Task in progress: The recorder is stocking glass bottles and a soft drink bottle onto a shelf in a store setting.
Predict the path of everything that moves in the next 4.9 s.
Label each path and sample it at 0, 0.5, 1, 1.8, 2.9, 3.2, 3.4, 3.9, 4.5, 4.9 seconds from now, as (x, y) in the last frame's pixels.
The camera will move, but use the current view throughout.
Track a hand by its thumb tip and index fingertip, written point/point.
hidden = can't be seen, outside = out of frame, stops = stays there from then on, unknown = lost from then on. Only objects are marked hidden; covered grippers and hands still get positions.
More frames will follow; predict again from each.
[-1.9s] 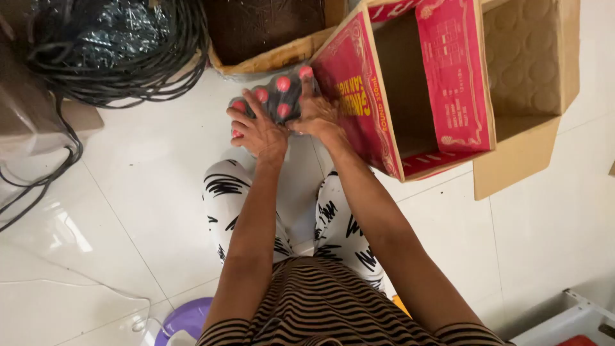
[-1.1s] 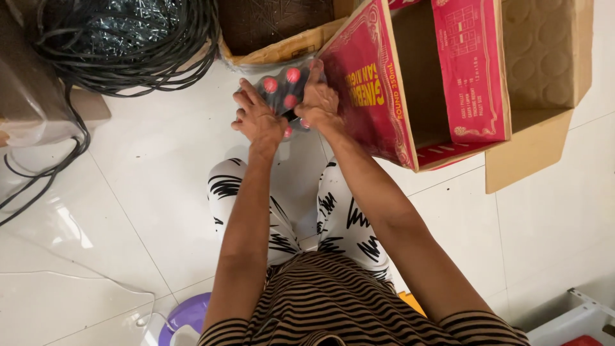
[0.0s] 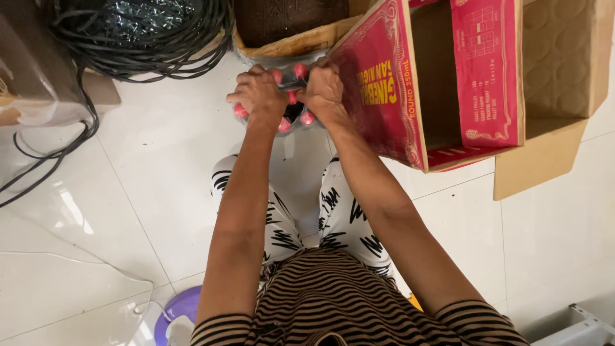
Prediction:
shrink-wrapped pack of cola bottles: (283, 96) (279, 103) (282, 109) (283, 97) (278, 102) (272, 104) (272, 99) (281, 95) (269, 96) (263, 119)
left hand: (280, 95)/(252, 74) (269, 100)/(260, 80) (243, 100)/(242, 82) (270, 121)/(219, 98) (244, 123)/(244, 99) (257, 111)/(234, 81) (265, 104)/(238, 79) (246, 88)/(241, 79) (239, 101)/(241, 87) (210, 103)/(203, 87)
right hand: (298, 93)/(322, 63) (304, 88)/(319, 63) (309, 85)/(317, 70) (301, 109)/(319, 89) (321, 100)/(317, 87) (301, 94)/(317, 61) (300, 89)/(320, 61) (313, 67)/(322, 64) (322, 56)/(319, 56) (310, 77)/(328, 37)

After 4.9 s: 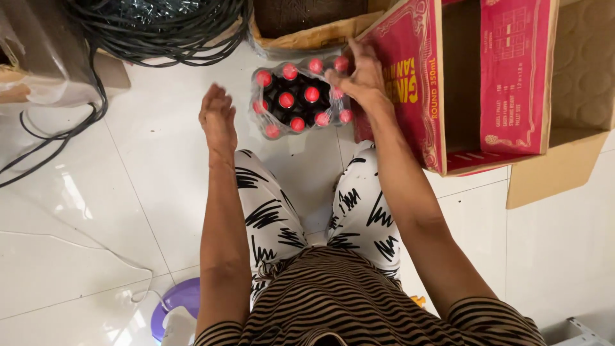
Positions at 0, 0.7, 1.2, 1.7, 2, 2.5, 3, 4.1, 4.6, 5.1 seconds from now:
red-capped Coca-Cola bottle: (286, 101) (283, 116) (284, 116) (283, 117) (281, 120) (280, 143) hidden hidden hidden hidden
left hand: (227, 99)/(221, 82) (283, 127)/(279, 101) (282, 125)/(279, 111) (289, 121)/(279, 103) (287, 122)/(279, 102) (299, 141)/(277, 117) outside/(263, 309) unknown
right hand: (330, 79)/(351, 40) (295, 116)/(290, 96) (299, 118)/(298, 100) (295, 120)/(283, 99) (288, 133)/(282, 97) (308, 163)/(310, 136) (323, 287)/(335, 209) unknown

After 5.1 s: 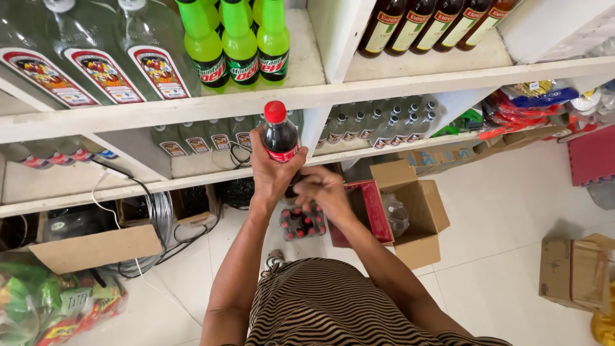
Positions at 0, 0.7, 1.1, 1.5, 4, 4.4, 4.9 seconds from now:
red-capped Coca-Cola bottle: (283, 149) (281, 132) (273, 104) (266, 91) hidden outside outside
left hand: (304, 149)/(273, 127) (305, 148)/(285, 114) (296, 136)/(274, 105) (270, 127)/(266, 101) (296, 102)/(293, 71) stops
right hand: (298, 188)/(298, 174) (290, 126)/(304, 110) (291, 88)/(308, 75) (294, 70)/(307, 49) unknown

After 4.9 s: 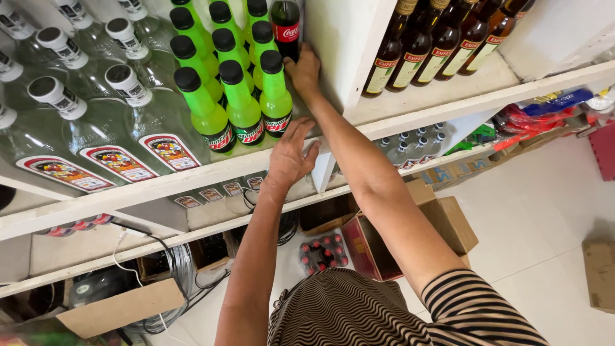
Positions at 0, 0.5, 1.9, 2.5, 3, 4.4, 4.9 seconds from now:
red-capped Coca-Cola bottle: (286, 31) (286, 33) (278, 50) (278, 50) (278, 50) (278, 50) hidden
green Mountain Dew bottle: (276, 102) (276, 102) (265, 102) (267, 104) (268, 101) (277, 99) (283, 115)
left hand: (316, 145)/(312, 121) (315, 144)/(311, 123) (259, 152)/(250, 144) (261, 151)/(255, 144) (260, 149)/(254, 143) (265, 147)/(256, 144) (258, 144)/(237, 124)
right hand: (285, 59)/(296, 44) (290, 75)/(293, 53) (276, 139)/(280, 97) (287, 131)/(285, 94) (284, 132)/(282, 96) (284, 127)/(288, 97) (285, 137)/(290, 102)

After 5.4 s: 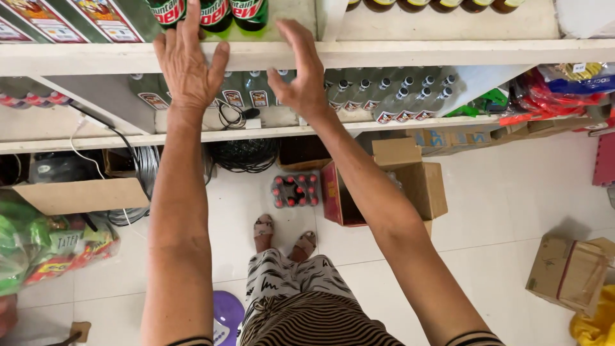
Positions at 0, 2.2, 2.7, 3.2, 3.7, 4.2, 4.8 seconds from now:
right hand: (271, 70)/(279, 21) (327, 205)/(324, 220) (338, 209)/(334, 217) (335, 213)/(332, 213) (343, 200)/(345, 185) (345, 204)/(342, 191) (341, 202)/(341, 193)

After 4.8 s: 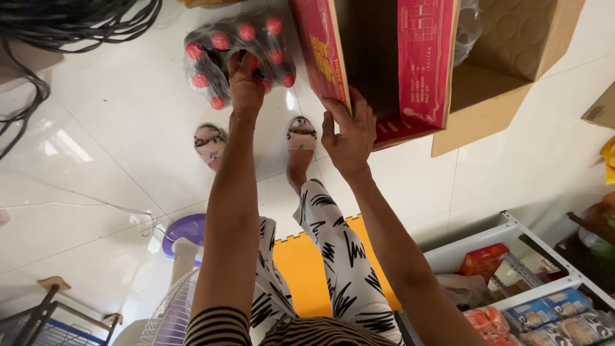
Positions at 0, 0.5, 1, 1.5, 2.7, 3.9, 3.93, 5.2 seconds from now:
red-capped Coca-Cola bottle: (252, 63) (238, 83) (197, 161) outside hidden hidden hidden hidden
left hand: (257, 75)/(256, 54) (244, 92)/(240, 74) (232, 143)/(221, 124) (255, 272)/(253, 250) unknown
right hand: (328, 115)/(325, 97) (326, 117)/(322, 100) (313, 138)/(310, 118) (283, 219)/(269, 170) outside unknown

